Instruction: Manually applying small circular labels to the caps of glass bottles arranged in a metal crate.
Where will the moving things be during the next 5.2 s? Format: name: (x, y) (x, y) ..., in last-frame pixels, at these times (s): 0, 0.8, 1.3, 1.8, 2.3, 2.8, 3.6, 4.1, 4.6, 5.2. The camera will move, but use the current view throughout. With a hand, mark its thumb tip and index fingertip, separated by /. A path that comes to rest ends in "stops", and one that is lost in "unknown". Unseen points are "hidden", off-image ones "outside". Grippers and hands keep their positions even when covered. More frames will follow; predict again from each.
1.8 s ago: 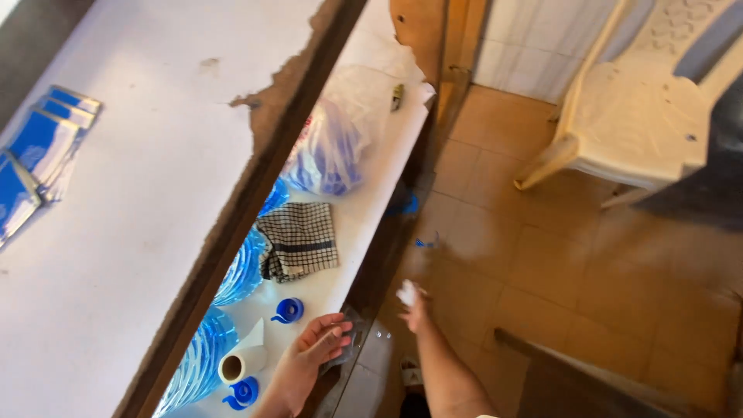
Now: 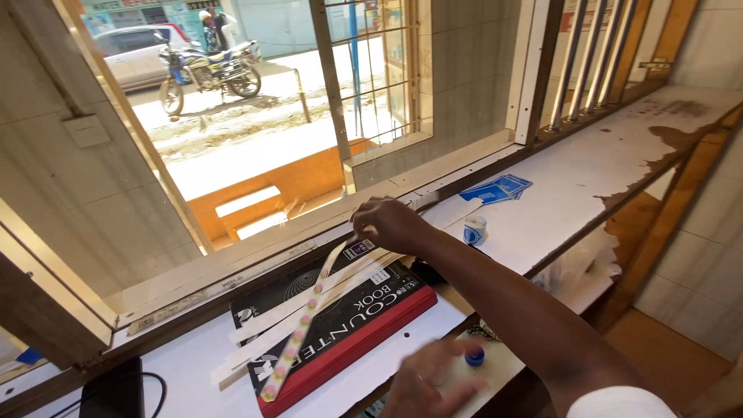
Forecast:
white strip of round stickers: (304, 322) outside hidden hidden hidden hidden hidden hidden hidden hidden
left hand: (460, 363)/(463, 325) outside unknown
right hand: (361, 237)/(360, 236) outside unknown

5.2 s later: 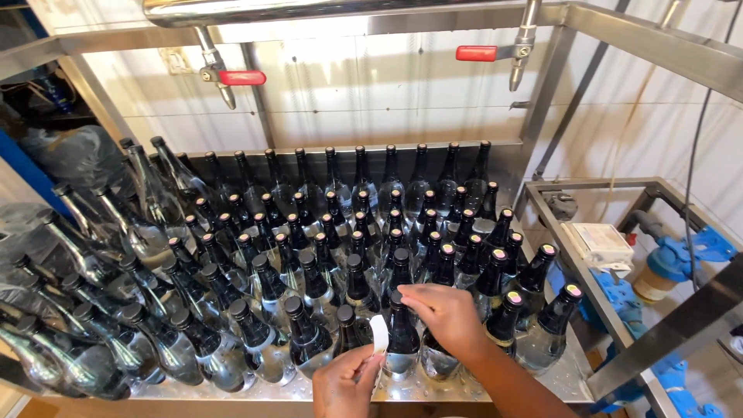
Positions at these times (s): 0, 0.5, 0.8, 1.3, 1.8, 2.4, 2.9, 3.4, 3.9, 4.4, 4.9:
white strip of round stickers: (380, 343) (371, 352) (372, 343) (352, 347) (354, 333) (343, 338) (322, 351) (329, 333) (327, 344) (336, 358) (333, 373)
left hand: (382, 358)/(381, 348) (377, 357)/(375, 343) (377, 349)/(376, 350) (365, 351)/(370, 351) (346, 348)/(357, 344) (338, 351)/(346, 339) (328, 360)/(337, 347) (316, 357)/(328, 351) (326, 355)/(326, 348) (330, 360)/(332, 354) (340, 375)/(342, 366)
right hand: (405, 303)/(401, 288) (402, 313)/(392, 292) (396, 325)/(391, 308) (356, 344)/(347, 337) (399, 267)/(403, 249) (441, 295)/(405, 250) (304, 362)/(303, 334) (353, 305)/(349, 298) (351, 330)/(343, 311) (340, 355)/(333, 334) (338, 360)/(323, 362)

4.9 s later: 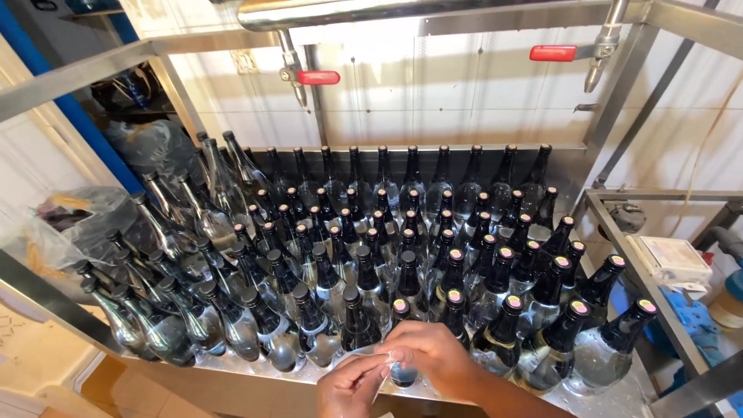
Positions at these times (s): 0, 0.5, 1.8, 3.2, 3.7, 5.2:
white strip of round stickers: (384, 363) (332, 342) (330, 335) (321, 333) (317, 329) (286, 343)
left hand: (388, 367)/(390, 358) (334, 355)/(330, 342) (334, 342)/(342, 338) (323, 324)/(332, 325) (314, 335)/(324, 322) (300, 333)/(300, 326)
right hand: (394, 351)/(376, 351) (350, 308)/(350, 286) (320, 325)/(317, 331) (304, 342)/(305, 317) (318, 301)/(313, 307) (272, 325)/(268, 314)

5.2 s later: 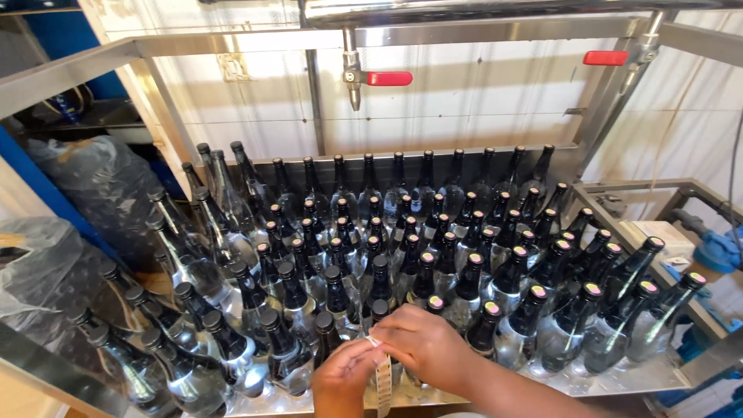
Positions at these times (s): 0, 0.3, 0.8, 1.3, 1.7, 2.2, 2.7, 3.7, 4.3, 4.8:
white strip of round stickers: (382, 366) (365, 347) (340, 355) (336, 364) (330, 384) (316, 372) (314, 377) (324, 383) (309, 392) (320, 376)
left hand: (382, 353)/(378, 345) (365, 359)/(364, 345) (341, 361)/(340, 351) (337, 362)/(340, 355) (334, 385)/(341, 385) (314, 389)/(314, 377) (315, 381)/(311, 366) (329, 388)/(325, 377) (307, 383)/(304, 380) (318, 366)/(321, 367)
right hand: (379, 347)/(370, 335) (375, 316)/(371, 327) (381, 323)/(376, 302) (381, 325)/(387, 296) (328, 378)/(322, 374) (384, 262)/(380, 253) (391, 276)/(375, 258) (327, 367)/(311, 373) (326, 334)/(315, 311) (343, 324)/(339, 293)

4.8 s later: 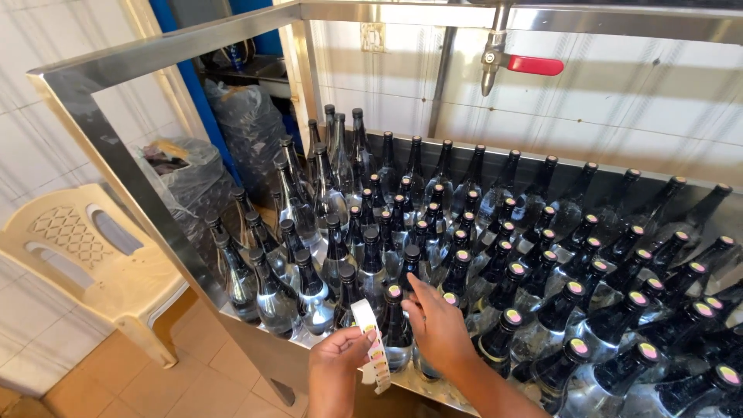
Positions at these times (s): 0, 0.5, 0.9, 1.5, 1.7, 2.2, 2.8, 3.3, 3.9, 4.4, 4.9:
white strip of round stickers: (373, 341) (371, 330) (354, 305) (345, 308) (340, 305) (316, 317) (310, 311) (297, 325) (293, 319) (301, 303) (305, 321)
left hand: (373, 332)/(376, 334) (370, 338)/(380, 328) (352, 322)/(362, 308) (337, 319)/(350, 308) (331, 318)/(342, 309) (321, 306)/(330, 300) (316, 303)/(327, 299) (308, 326)/(318, 318) (293, 322)/(299, 316) (301, 293)/(309, 295) (318, 323)/(322, 312)
right hand: (406, 304)/(411, 274) (373, 321)/(368, 326) (354, 319)/(350, 287) (416, 251)/(415, 244) (425, 243)/(432, 234) (432, 271)/(420, 244) (413, 255)/(430, 239) (293, 314)/(295, 301) (351, 286)/(351, 264) (358, 291)/(363, 270) (303, 299)/(301, 289)

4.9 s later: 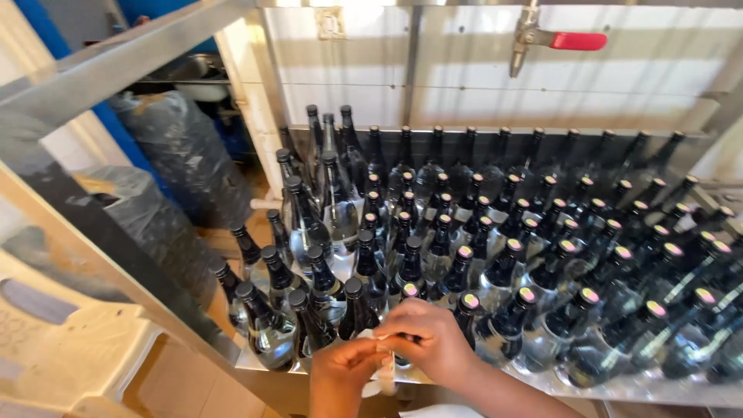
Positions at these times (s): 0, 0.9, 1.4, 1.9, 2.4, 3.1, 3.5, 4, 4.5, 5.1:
white strip of round stickers: (382, 361) (336, 348) (334, 338) (325, 336) (318, 329) (319, 340) (327, 354) (320, 333) (308, 346) (302, 340)
left hand: (389, 357)/(389, 344) (339, 344)/(341, 338) (337, 336)/(339, 334) (335, 340)/(335, 335) (320, 334)/(322, 323) (323, 335)/(325, 324) (332, 338)/(338, 329) (322, 337)/(325, 320) (312, 339)/(316, 330) (308, 328)/(310, 329)
right hand: (380, 339)/(375, 329) (427, 259)/(410, 235) (391, 262)/(390, 251) (326, 332)/(319, 325) (362, 279)/(358, 268) (355, 310)/(357, 276) (313, 344)/(311, 323) (351, 264)/(343, 274) (379, 250)/(368, 228) (375, 243)/(385, 228)

